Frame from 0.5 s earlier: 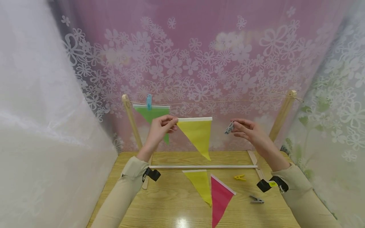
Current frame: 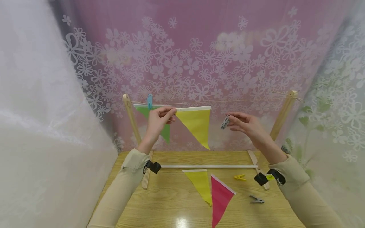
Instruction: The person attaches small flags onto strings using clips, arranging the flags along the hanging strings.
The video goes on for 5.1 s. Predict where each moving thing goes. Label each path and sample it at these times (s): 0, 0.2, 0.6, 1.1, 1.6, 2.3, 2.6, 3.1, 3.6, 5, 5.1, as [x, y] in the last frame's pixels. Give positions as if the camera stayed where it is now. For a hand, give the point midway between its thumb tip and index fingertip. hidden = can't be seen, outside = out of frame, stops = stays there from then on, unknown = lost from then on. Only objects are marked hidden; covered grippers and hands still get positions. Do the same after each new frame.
gray clothespin: [225, 122] [224, 118] [222, 107] [210, 93] [199, 93] [192, 97] [192, 98] [191, 101] [191, 102] [191, 105] [191, 105]
right hand: [232, 116] [232, 112] [229, 101] [216, 87] [204, 86] [197, 89] [196, 90] [195, 94] [194, 95] [193, 99] [193, 99]

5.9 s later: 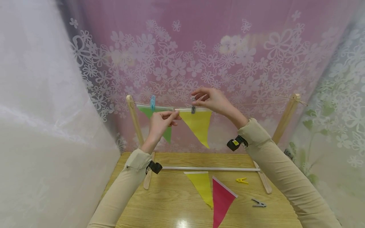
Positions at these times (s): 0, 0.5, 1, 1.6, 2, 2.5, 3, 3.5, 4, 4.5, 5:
left hand: [183, 113] [180, 115] [179, 123] [187, 139] [192, 152] [196, 164] [201, 176] [204, 184] [201, 188] [194, 176] [191, 178]
right hand: [196, 100] [202, 96] [219, 95] [235, 121] [245, 143] [253, 168] [253, 191] [252, 202] stops

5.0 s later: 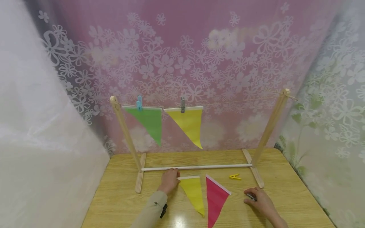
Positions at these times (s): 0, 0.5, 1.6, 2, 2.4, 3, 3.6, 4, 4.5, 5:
yellow triangular flag: [193, 190] [193, 191] [196, 183] [203, 179] [207, 179] [217, 173] [221, 160] [223, 152] [225, 143] [230, 128]
gray clothespin: [251, 198] [249, 193] [255, 188] [253, 185] [252, 181] [252, 172] [251, 161] [252, 148] [250, 128] [250, 103]
left hand: [184, 179] [183, 181] [186, 170] [193, 169] [198, 166] [205, 158] [208, 146] [208, 138] [208, 128] [212, 116]
right hand: [247, 196] [249, 188] [258, 179] [256, 176] [257, 172] [257, 163] [255, 151] [256, 139] [256, 121] [255, 96]

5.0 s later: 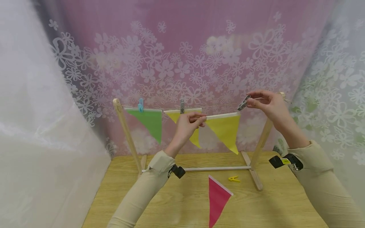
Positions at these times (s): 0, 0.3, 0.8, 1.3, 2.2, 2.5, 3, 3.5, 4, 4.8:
gray clothespin: [244, 103] [240, 95] [230, 96] [228, 99] [225, 104] stops
left hand: [210, 117] [211, 113] [212, 110] [214, 111] [213, 108] [213, 109] [213, 110] [213, 110] [209, 110] [207, 114]
right hand: [250, 98] [246, 89] [235, 89] [232, 92] [228, 97] [228, 99] [227, 101] stops

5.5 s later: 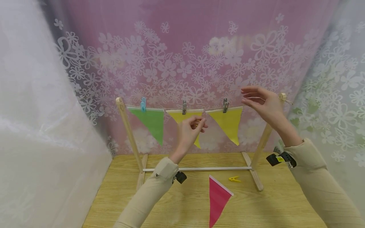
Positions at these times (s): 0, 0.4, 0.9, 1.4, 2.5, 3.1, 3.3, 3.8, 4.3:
left hand: [210, 120] [214, 131] [217, 145] [223, 162] [222, 189] [220, 192] [217, 184] [211, 181] [211, 184]
right hand: [245, 96] [260, 111] [257, 137] [242, 157] [238, 178] [239, 180] stops

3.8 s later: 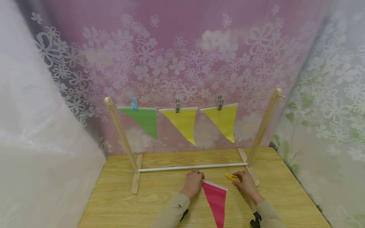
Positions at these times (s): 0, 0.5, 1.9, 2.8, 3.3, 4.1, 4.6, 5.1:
pink triangular flag: [216, 199] [219, 200] [216, 196] [224, 188] [228, 182] [234, 174] [245, 167] [249, 159]
yellow clothespin: [232, 177] [231, 178] [232, 173] [237, 165] [241, 159] [249, 152] [255, 146] [263, 137]
left hand: [207, 179] [207, 183] [210, 175] [215, 168] [217, 164] [223, 157] [231, 149] [235, 140]
right hand: [236, 178] [236, 178] [238, 166] [243, 158] [248, 153] [256, 146] [261, 141] [269, 131]

